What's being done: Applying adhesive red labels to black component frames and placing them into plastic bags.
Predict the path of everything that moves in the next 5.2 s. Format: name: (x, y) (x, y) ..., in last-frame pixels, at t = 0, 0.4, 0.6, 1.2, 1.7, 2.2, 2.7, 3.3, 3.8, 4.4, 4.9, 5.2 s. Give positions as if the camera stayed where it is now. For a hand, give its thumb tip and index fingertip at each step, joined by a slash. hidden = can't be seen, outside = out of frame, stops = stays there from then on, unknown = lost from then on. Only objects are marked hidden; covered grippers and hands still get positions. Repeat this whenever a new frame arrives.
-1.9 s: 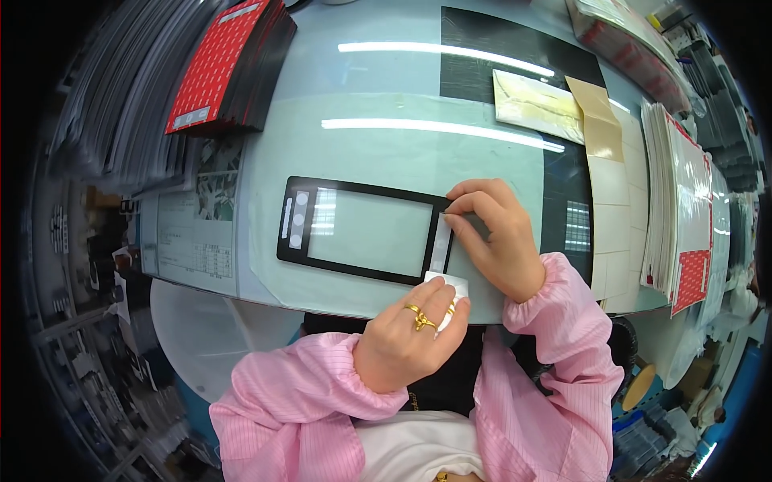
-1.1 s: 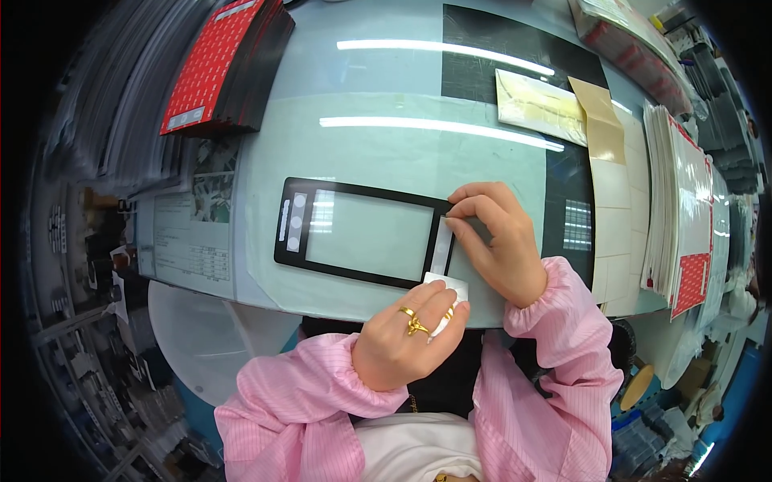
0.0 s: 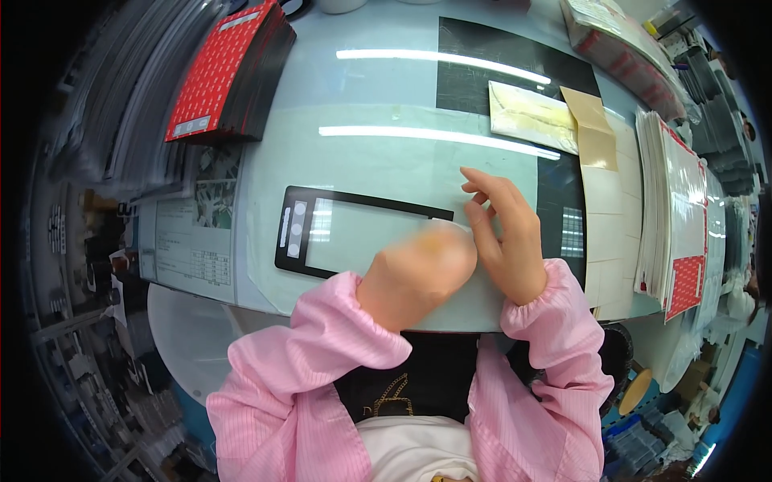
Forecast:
black rectangular component frame: (362, 237) (362, 237) (362, 237) (362, 237) (365, 237) (363, 238) (378, 243) (386, 231) (389, 241) stops
white wad of wiping cloth: (451, 225) (294, 198) (197, 245) stops
red adhesive label: (686, 286) (686, 286) (686, 286) (686, 286) (686, 286) (686, 286) (686, 286) (686, 286) (688, 283) (708, 331) (682, 475) outside
glossy white backing sheet: hidden hidden hidden hidden hidden hidden hidden hidden (687, 211) (717, 248) (713, 372) outside
left hand: (440, 258)/(457, 247) (275, 224)/(297, 195) (210, 253)/(205, 230) (324, 272)/(264, 203) (340, 270)/(291, 179) (342, 271)/(295, 183) (346, 262)/(316, 171) (328, 209)/(326, 135) (315, 208)/(323, 141) (322, 190)/(325, 135) (596, 473)/(673, 411) (574, 479)/(595, 462)
right hand: (473, 207)/(465, 174) (503, 188)/(500, 165) (481, 196)/(476, 172) (465, 286)/(445, 267) (470, 301)/(441, 289) (473, 300)/(439, 287) (486, 280)/(468, 247) (435, 300)/(443, 265) (675, 288)/(687, 289) (716, 345)/(711, 342) unknown

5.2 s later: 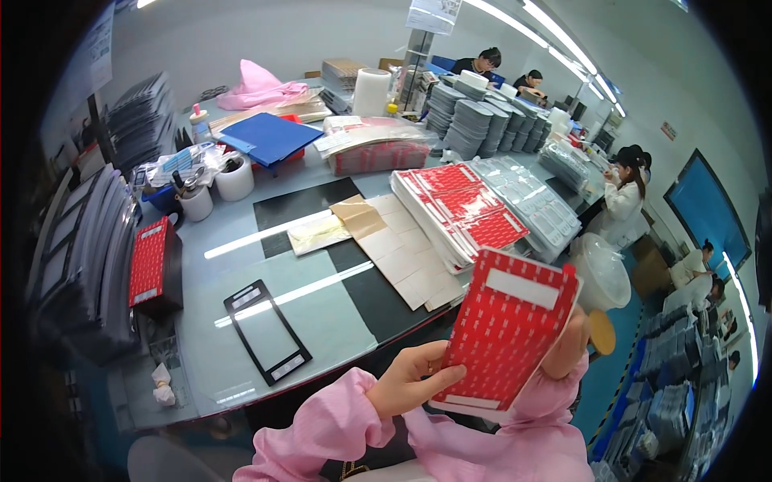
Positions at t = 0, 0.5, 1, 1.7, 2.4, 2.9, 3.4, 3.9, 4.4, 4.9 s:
red adhesive label: (507, 334) (457, 389) (429, 389) (408, 380) (402, 332) (382, 356) (343, 350) (340, 381) (339, 381) (347, 368)
glossy white backing sheet: (482, 412) (481, 424) (391, 383) (436, 367) (550, 373) hidden hidden hidden hidden hidden
left hand: (463, 372)/(476, 355) (426, 391)/(426, 361) (416, 378)/(410, 369) (393, 366)/(385, 359) (373, 351)/(358, 340) (354, 363)/(340, 358) (309, 357)/(286, 340) (268, 357)/(329, 329) (261, 350)/(315, 321) (267, 344)/(324, 317)
right hand: (553, 318)/(544, 292) (456, 346)/(450, 344) (426, 365)/(421, 364) (434, 366)/(433, 364) (581, 352)/(589, 347) (422, 348)/(426, 327) (390, 339)/(394, 330) (401, 404)/(395, 404) (403, 406)/(397, 407) (410, 393)/(407, 393)

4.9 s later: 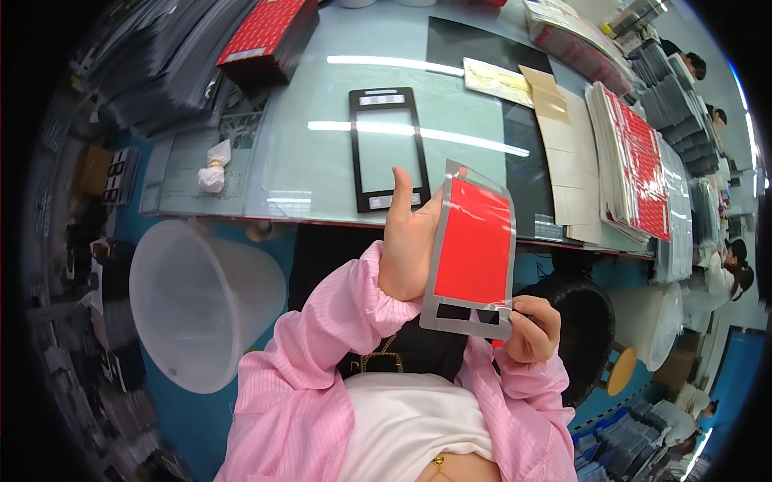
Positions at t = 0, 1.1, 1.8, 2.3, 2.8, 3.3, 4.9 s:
red adhesive label: (473, 247) (493, 251) (490, 242) (476, 236) (473, 234) (473, 233) (480, 229)
left hand: (390, 164)/(478, 171) (453, 290)/(465, 292) (463, 288)/(473, 289) (452, 289)/(463, 287) (445, 285)/(460, 280) (445, 283)/(459, 277) (448, 296)/(454, 294)
right hand: (509, 316)/(510, 315) (515, 319)/(514, 310) (514, 310)/(523, 291) (508, 305)/(515, 285) (515, 289)/(496, 288) (509, 285)/(497, 290) (514, 283)/(502, 290)

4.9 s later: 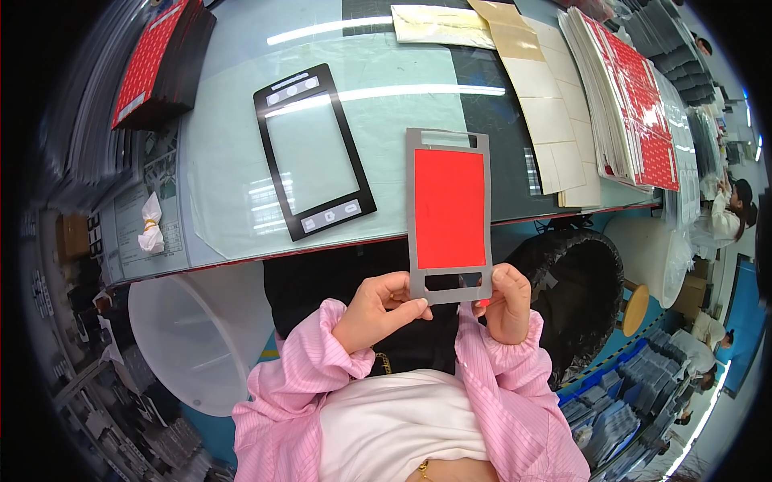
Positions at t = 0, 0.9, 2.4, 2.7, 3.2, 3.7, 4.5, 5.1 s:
red adhesive label: (450, 213) (452, 216) (515, 224) (503, 215) (464, 237) (523, 154) (511, 146) (192, 297)
glossy white backing sheet: hidden hidden (589, 301) (589, 301) (589, 301) (538, 279) (544, 284) (669, 322)
left hand: (422, 303)/(429, 298) (379, 243)/(440, 252) (518, 178)/(532, 152) (483, 166)/(514, 136) (428, 217)/(478, 135) (563, 107)/(537, 90) (552, 79)/(506, 51) (99, 339)/(119, 210)
right hand: (501, 270)/(488, 281) (499, 279)/(488, 287) (536, 273)/(509, 278) (545, 278)/(530, 276) (570, 291)/(567, 287) (521, 274)/(520, 281) (542, 291)/(541, 291) (666, 325)/(667, 321)

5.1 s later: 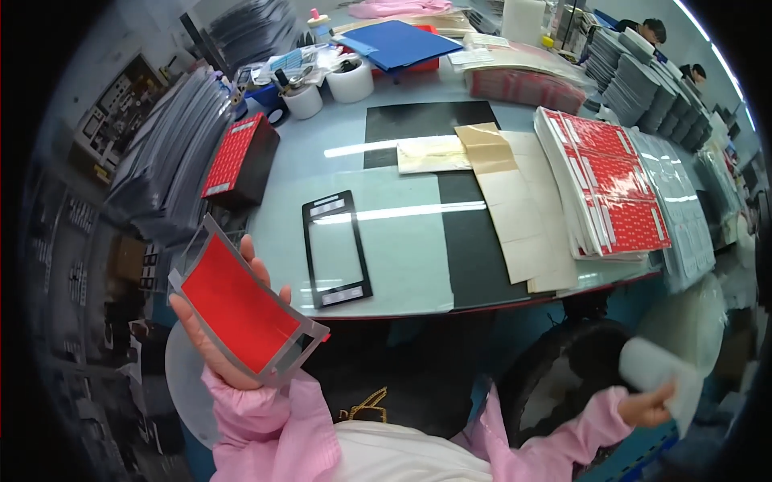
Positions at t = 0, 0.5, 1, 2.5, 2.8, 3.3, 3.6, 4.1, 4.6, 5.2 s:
red adhesive label: (241, 304) (266, 303) (304, 286) (383, 264) (380, 263) (382, 266) (388, 271) (458, 254) (468, 228) (474, 227)
glossy white backing sheet: (662, 377) (452, 232) stops
left hand: (175, 300)/(217, 245) (205, 290)/(257, 251) (245, 265)/(309, 237) (319, 234)/(391, 215) (316, 232)/(389, 214) (321, 235)/(389, 213) (325, 235)/(395, 215) (371, 258)/(430, 258) (390, 253)/(386, 252) (406, 215)/(398, 208)
right hand: (673, 385)/(677, 382) (479, 306)/(457, 286) (442, 340)/(461, 297) (433, 331)/(454, 330) (439, 319)/(453, 324) (447, 323)/(440, 314) (449, 321)/(449, 314) (539, 242)/(552, 215) (557, 245)/(566, 232) (540, 262)/(544, 259)

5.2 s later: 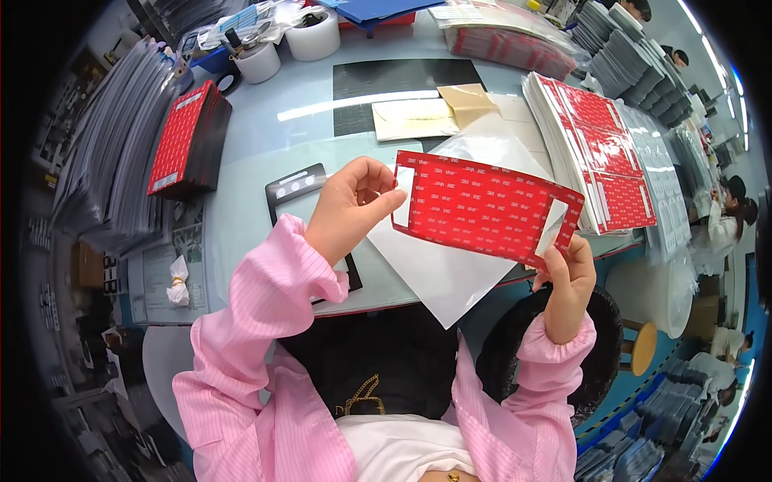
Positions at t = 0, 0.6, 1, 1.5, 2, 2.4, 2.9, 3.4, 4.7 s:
red adhesive label: (482, 208) (482, 213) (470, 214) (462, 212) (451, 212) (444, 219) (436, 241) (427, 245) (435, 243)
left hand: (402, 194)/(390, 186) (407, 208)/(397, 194) (405, 264)/(396, 244) (393, 263)/(389, 248) (376, 221)/(367, 202) (373, 189)/(372, 174) (389, 183)/(391, 171) (383, 191)/(387, 170) (390, 192)/(387, 180)
right hand: (552, 247)/(553, 243) (558, 226)/(561, 228) (536, 186)/(539, 183) (527, 178)/(530, 178) (526, 216)/(525, 215) (503, 266)/(502, 262) (472, 300)/(472, 298) (467, 302)/(468, 308) (537, 289)/(531, 289)

